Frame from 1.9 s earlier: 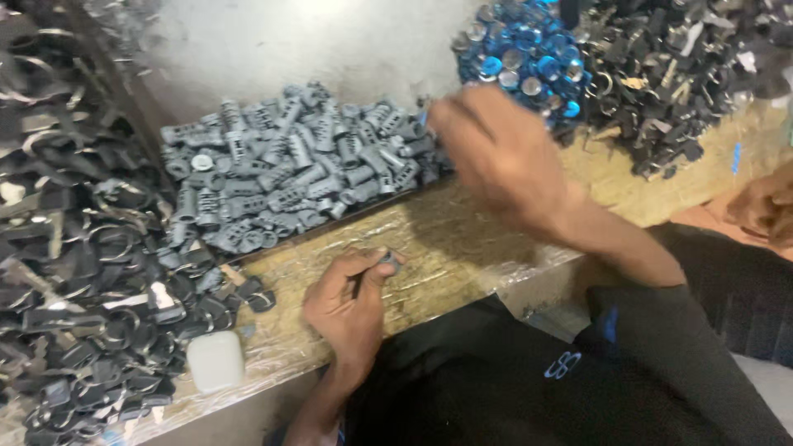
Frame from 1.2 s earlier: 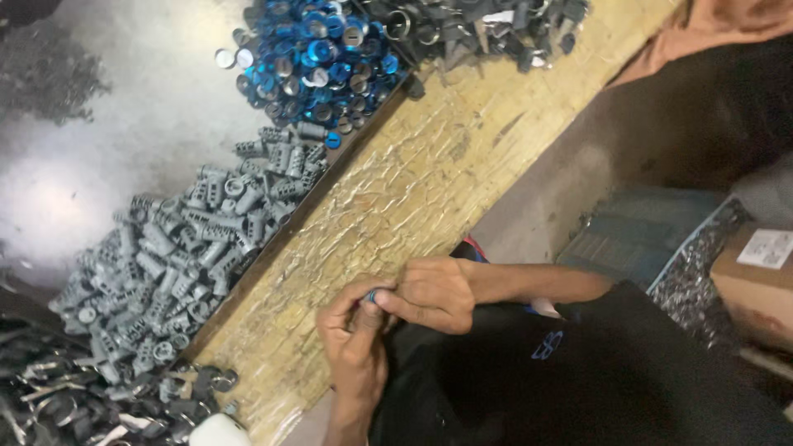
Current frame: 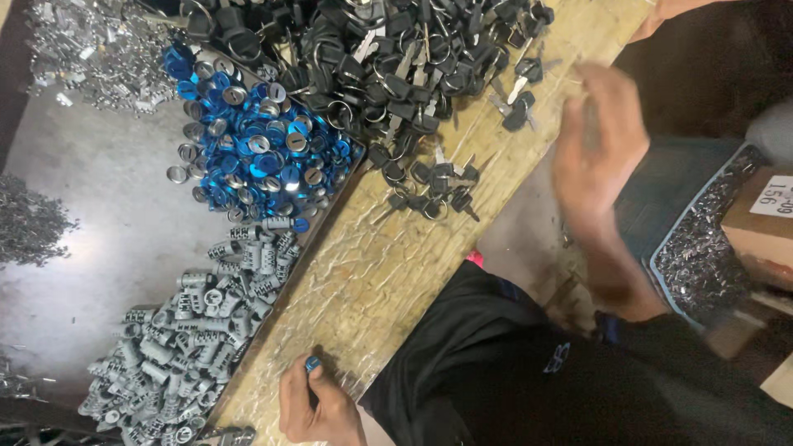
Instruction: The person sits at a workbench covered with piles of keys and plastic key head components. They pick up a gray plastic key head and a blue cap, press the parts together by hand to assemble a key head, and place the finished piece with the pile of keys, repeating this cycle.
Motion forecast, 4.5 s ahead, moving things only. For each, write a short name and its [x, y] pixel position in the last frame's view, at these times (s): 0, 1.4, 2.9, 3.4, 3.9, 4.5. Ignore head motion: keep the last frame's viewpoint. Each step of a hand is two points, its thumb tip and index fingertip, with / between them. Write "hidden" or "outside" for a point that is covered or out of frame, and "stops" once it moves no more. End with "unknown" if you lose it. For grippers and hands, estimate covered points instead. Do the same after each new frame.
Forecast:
gray plastic lock cylinder: [312, 368] [306, 351] [320, 368] [305, 343] [293, 354] [284, 367]
blue metal cap: [312, 363] [306, 347] [322, 364] [308, 336] [298, 345] [290, 356]
black-headed keys on a ring: hidden [424, 192] [338, 353] [317, 334] [309, 345] [300, 354]
left hand: [310, 363]/[311, 353] [311, 331]/[305, 322] [333, 340]/[329, 330] [335, 321]/[321, 315] [304, 328]/[306, 321] [335, 343]/[342, 327]
right hand: [574, 97]/[577, 74] [431, 188]/[420, 145] [349, 314]/[359, 319] unknown

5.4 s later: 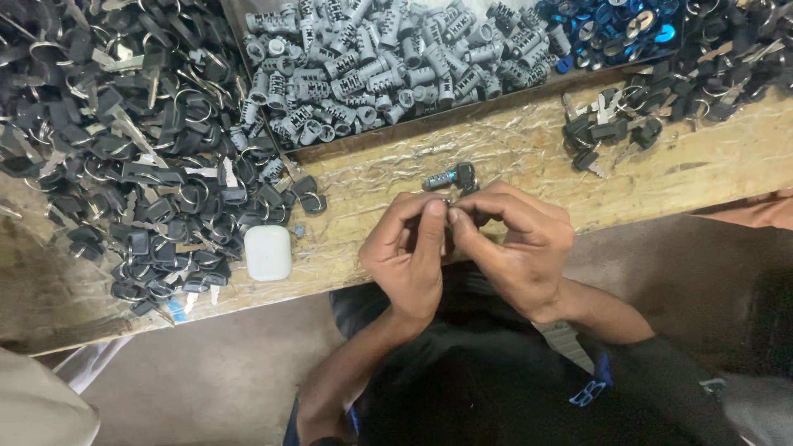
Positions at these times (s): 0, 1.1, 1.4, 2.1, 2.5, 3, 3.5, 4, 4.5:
tiny metal shutter piece: hidden hidden hidden hidden [460, 228] [480, 234] [470, 230] hidden hidden
left hand: [437, 205]/[442, 203] [422, 210]/[424, 214] [432, 222]/[437, 224] [432, 206]/[433, 210] [450, 225]/[451, 221] [470, 233]/[468, 233] [463, 224]/[458, 229] [439, 203]/[439, 205] [454, 206]/[449, 207]

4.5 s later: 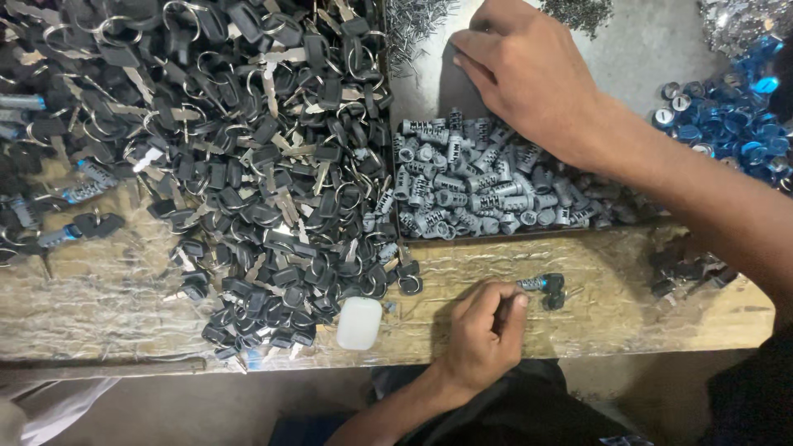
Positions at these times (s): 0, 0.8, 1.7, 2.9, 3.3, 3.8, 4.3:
gray plastic lock cylinder: hidden hidden hidden hidden [562, 329] [581, 359] [563, 346]
tiny metal shutter piece: hidden hidden [520, 343] hidden [561, 331] [570, 358] hidden
left hand: [524, 298]/[519, 297] [498, 284]/[498, 284] [496, 336]/[504, 331] [491, 290]/[498, 296] [551, 320]/[553, 341] [566, 353]/[556, 359] [549, 334]/[543, 341]

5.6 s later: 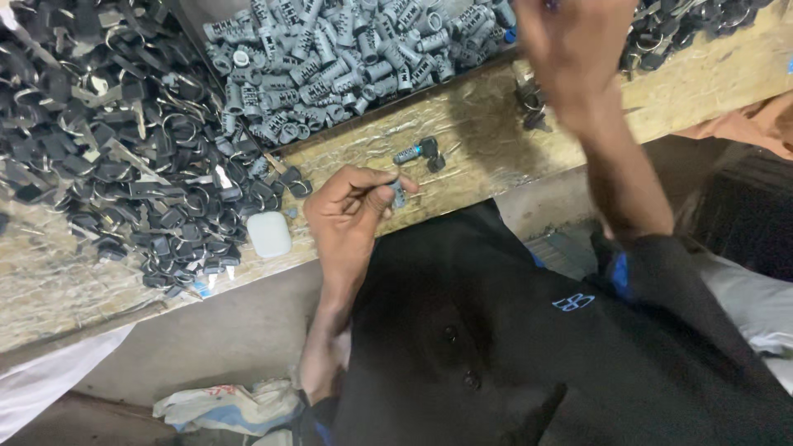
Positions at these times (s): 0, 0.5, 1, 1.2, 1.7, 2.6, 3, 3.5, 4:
gray plastic lock cylinder: [406, 155] [406, 155] [406, 155] [406, 155] [406, 155] [406, 155] [419, 160] [443, 181] [420, 179]
blue metal cap: [418, 150] [418, 150] [418, 150] [418, 150] [418, 150] [418, 150] [429, 162] [450, 185] [420, 184]
black-headed keys on a ring: [432, 154] [432, 154] [432, 154] [432, 154] [432, 154] [422, 146] [457, 181] [466, 209] [423, 202]
gray plastic lock cylinder: [396, 193] [390, 179] [401, 176] [428, 172] [431, 243] [414, 217] [401, 219] [395, 216] [399, 210]
blue metal cap: hidden hidden hidden [437, 167] [430, 183] [417, 211] [408, 217] [404, 216] [403, 207]
left hand: [392, 186]/[392, 181] [384, 177]/[381, 170] [397, 172]/[394, 165] [419, 179]/[419, 178] [432, 226]/[429, 210] [415, 216]/[426, 204] [410, 223]/[410, 204] [410, 223]/[400, 207] [397, 203]/[392, 192]

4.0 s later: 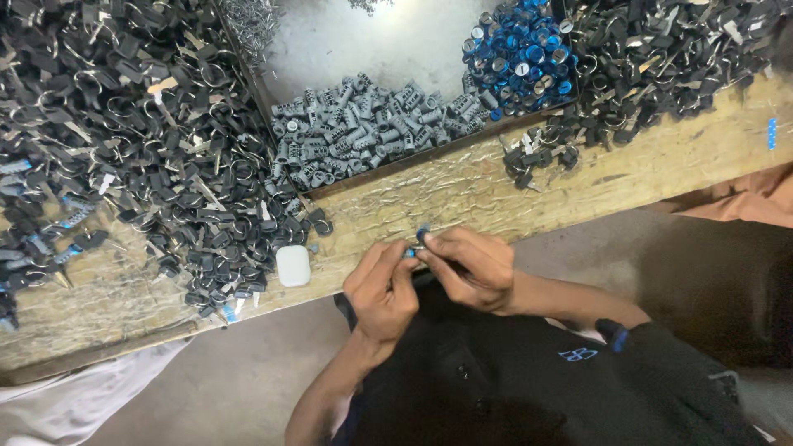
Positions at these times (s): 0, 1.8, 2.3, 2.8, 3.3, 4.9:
tiny metal shutter piece: hidden hidden hidden hidden [439, 242] [377, 230]
left hand: [405, 250]/[401, 239] [399, 221]/[404, 215] [379, 231]/[383, 232] [395, 222]/[401, 222] [427, 244]/[427, 248] [372, 234]/[379, 234]
right hand: [427, 249]/[434, 240] [436, 124]/[439, 118] unknown

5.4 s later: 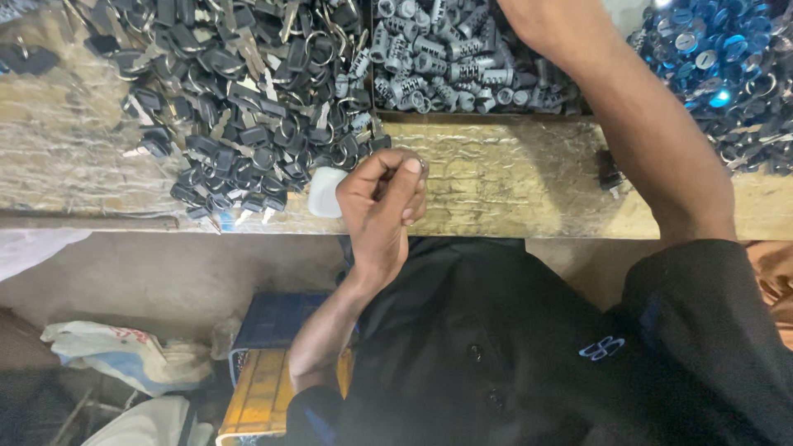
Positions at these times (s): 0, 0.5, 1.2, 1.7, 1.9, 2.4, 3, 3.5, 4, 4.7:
gray plastic lock cylinder: hidden hidden hidden hidden hidden hidden [564, 118] [525, 218] [528, 210] [527, 220]
tiny metal shutter piece: [423, 165] [432, 183] [468, 210] [468, 206] [488, 201] [489, 193] [491, 183] [516, 210] [524, 208] hidden
left hand: [412, 165]/[417, 171] [420, 184]/[429, 184] [450, 203]/[460, 196] [461, 205]/[469, 201] [479, 208]/[485, 204] [472, 194]/[473, 195] [482, 179]/[492, 188] [505, 211]/[503, 220] [519, 212]/[513, 214] [528, 218]/[515, 226]

